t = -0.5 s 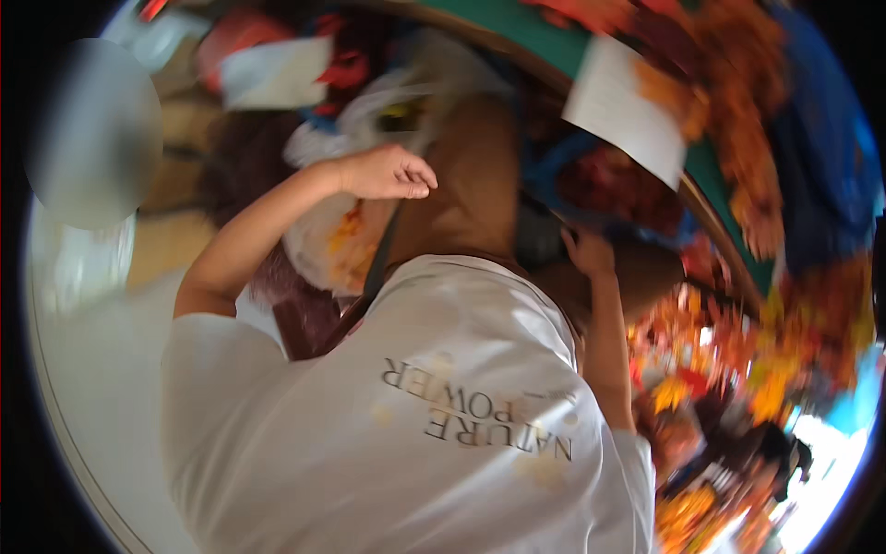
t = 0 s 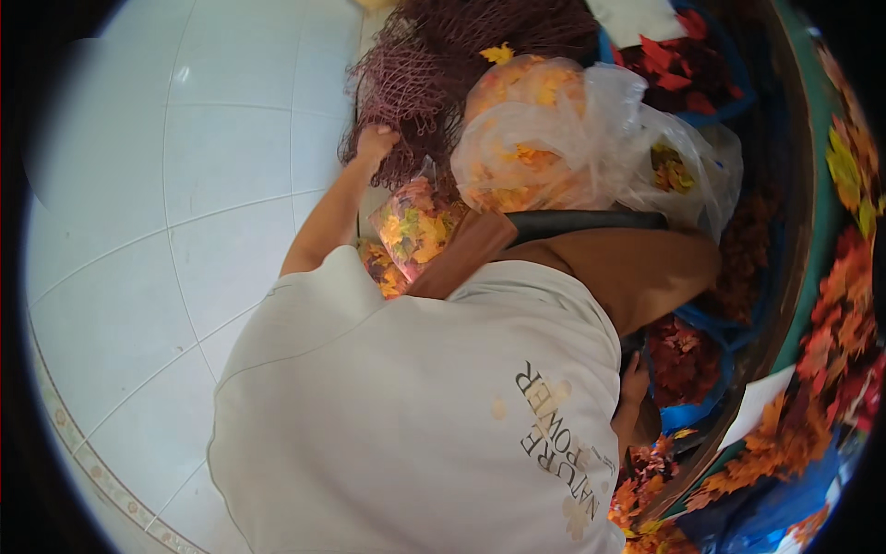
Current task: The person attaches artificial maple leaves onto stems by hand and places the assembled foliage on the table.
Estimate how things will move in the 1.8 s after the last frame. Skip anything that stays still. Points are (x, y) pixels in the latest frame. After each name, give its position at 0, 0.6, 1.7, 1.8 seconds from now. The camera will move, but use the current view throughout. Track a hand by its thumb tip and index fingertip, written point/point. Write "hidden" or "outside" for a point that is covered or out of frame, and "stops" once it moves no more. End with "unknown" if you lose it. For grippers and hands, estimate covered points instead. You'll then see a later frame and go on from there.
brown branching artificial stem: hidden (378, 140) outside outside
left hand: (396, 136)/(390, 131) (429, 177)/(425, 163) outside outside

